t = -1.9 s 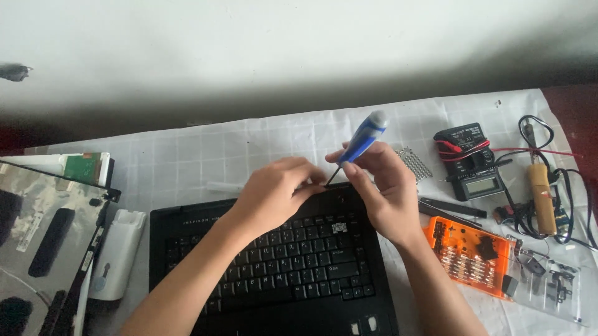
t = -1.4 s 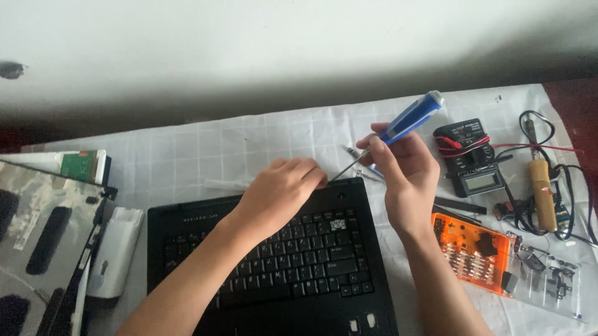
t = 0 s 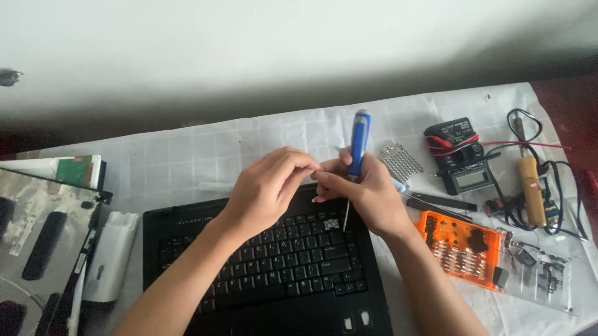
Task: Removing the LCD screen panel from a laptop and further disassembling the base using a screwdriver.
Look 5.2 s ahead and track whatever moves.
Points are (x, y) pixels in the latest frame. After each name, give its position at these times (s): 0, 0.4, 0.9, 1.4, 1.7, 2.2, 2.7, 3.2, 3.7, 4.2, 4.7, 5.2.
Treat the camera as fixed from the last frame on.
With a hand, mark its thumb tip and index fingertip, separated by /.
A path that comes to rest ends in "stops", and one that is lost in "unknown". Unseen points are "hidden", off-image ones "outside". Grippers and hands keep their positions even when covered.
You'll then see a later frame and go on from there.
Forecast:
blue and grey screwdriver: (356, 161) (347, 160) (338, 170) (349, 153) (362, 148) (280, 152) (258, 159) (250, 167) (242, 165) (242, 171) (261, 175) (238, 170)
left hand: (309, 169)/(315, 170) (304, 170)/(309, 166) (439, 237)/(459, 246) (343, 209)/(353, 201) (265, 182)/(271, 175) (259, 188)/(267, 181) (258, 189)/(264, 184) (260, 188)/(265, 186) (253, 189)/(257, 188) (253, 193)/(256, 191) (260, 190)/(255, 198) (253, 189)/(258, 190)
right hand: (318, 175)/(338, 165) (338, 147)/(323, 168) (348, 144)/(308, 170) (347, 149)/(318, 174) (351, 143)/(328, 162) (251, 167)/(254, 173) (258, 176)/(257, 165) (252, 183)/(250, 170) outside unknown

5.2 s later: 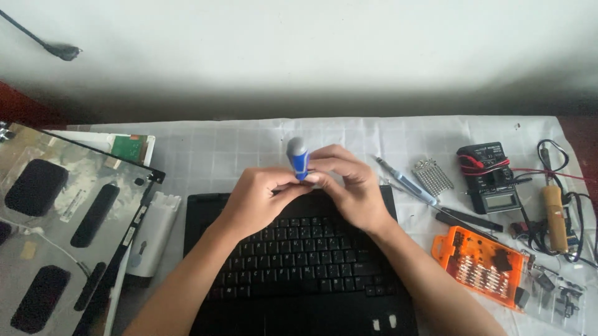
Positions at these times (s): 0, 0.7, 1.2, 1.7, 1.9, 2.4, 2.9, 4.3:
blue and grey screwdriver: (299, 163) (308, 159) (315, 151) (312, 160) (326, 164) (325, 157) (313, 155) (368, 148)
left hand: (311, 183)/(315, 184) (309, 178)/(315, 178) (313, 180)/(319, 173) (313, 183)/(315, 181) (313, 184)/(309, 184) (311, 187)/(311, 181) (306, 187)/(306, 182) (300, 190)/(295, 190)
right hand: (308, 175)/(303, 167) (301, 180)/(287, 173) (310, 169)/(302, 164) (303, 183)/(305, 170) (300, 187)/(303, 178) (308, 179)/(309, 165) (301, 191)/(309, 167) (351, 153)/(349, 150)

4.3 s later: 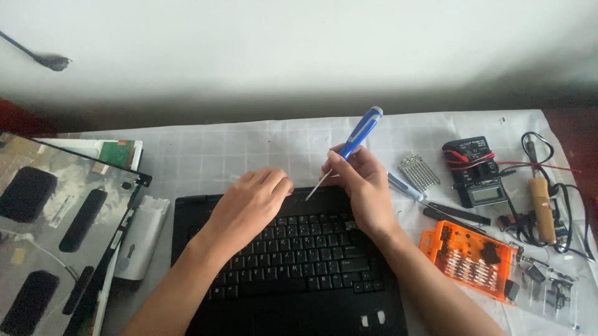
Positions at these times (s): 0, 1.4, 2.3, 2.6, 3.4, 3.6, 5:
blue and grey screwdriver: (349, 149) (332, 150) (335, 154) (319, 161) (206, 165) (217, 161) (234, 168)
left hand: (284, 193)/(279, 193) (357, 210)/(354, 204) (361, 196)/(368, 191) (253, 206)/(256, 204) (211, 195)/(215, 185) (219, 196)/(222, 187) (233, 192)/(239, 183)
right hand: (331, 154)/(330, 152) (329, 180)/(320, 162) (332, 179)/(321, 176) (309, 177)/(306, 167) (197, 191)/(194, 173) (206, 192)/(203, 175) (212, 188)/(216, 181)

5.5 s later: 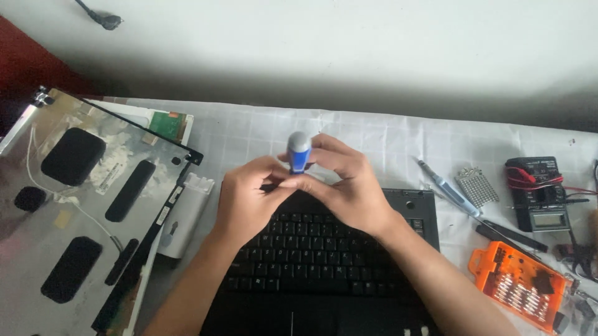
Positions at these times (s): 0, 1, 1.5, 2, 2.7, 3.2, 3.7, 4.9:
blue and grey screwdriver: (298, 159) (298, 155) (323, 149) (363, 146) (399, 170) (399, 172) (379, 175) (401, 161)
left hand: (300, 175)/(295, 176) (305, 176)/(300, 180) (297, 185)/(297, 177) (291, 188)/(289, 189) (304, 193)/(302, 196) (312, 197)/(310, 201) (351, 194)/(350, 186) (292, 154)/(297, 147)
right hand: (288, 184)/(287, 165) (289, 179)/(287, 165) (295, 176)/(302, 141) (330, 160)/(344, 141) (383, 168)/(387, 164) (382, 170)/(384, 167) (370, 179)/(365, 174) (401, 155)/(382, 146)

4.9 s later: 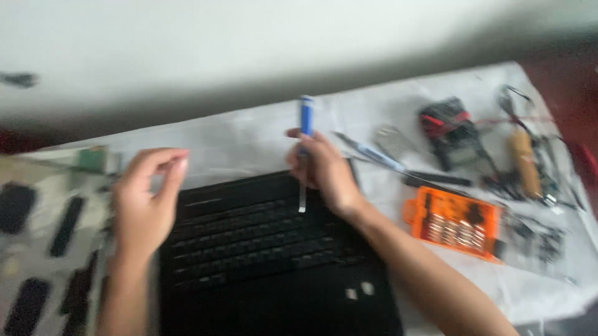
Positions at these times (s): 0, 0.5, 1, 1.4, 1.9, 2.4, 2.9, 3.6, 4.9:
blue and grey screwdriver: (305, 142) (178, 123) (184, 137) (168, 158) (160, 167) (164, 156) (143, 163) (138, 167) (145, 167)
left hand: (183, 161)/(188, 154) (171, 172)/(180, 167) (176, 177)/(182, 171) (168, 175)/(172, 190) (167, 172)/(159, 202) (171, 183)/(177, 172) (136, 185)/(134, 153) (142, 180)/(124, 159) (148, 186)/(134, 162)
right hand: (299, 136)/(286, 133) (170, 142)/(171, 125) (171, 162)/(174, 138) (153, 179)/(152, 179) (151, 180)/(140, 185) (155, 183)/(156, 164) (157, 180)/(157, 170) (154, 189)/(139, 181) (162, 187)/(156, 180)

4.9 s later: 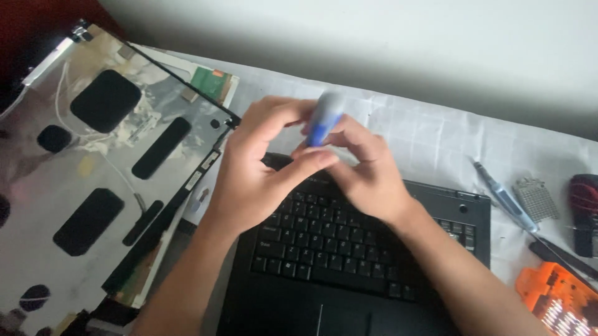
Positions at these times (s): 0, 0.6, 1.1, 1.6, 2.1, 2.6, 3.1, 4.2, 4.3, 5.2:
blue and grey screwdriver: (320, 125) (324, 138) (305, 124) (310, 140) (334, 116) (375, 91) (366, 95) (343, 104) (343, 104) (343, 118)
left hand: (331, 153)/(326, 117) (333, 157)/(321, 118) (321, 149)/(318, 108) (336, 153)/(331, 115) (287, 120)/(297, 111) (288, 171)/(300, 166) (289, 165)/(300, 156) (311, 153)/(306, 156) (311, 154)/(307, 156) (327, 157)/(317, 152)
right hand: (315, 153)/(311, 142) (307, 160)/(306, 135) (309, 160)/(297, 142) (314, 161)/(306, 144) (324, 143)/(310, 129) (359, 110)/(348, 101) (351, 115)/(343, 105) (326, 132)/(324, 114) (325, 133)/(323, 117) (313, 149)/(311, 127)

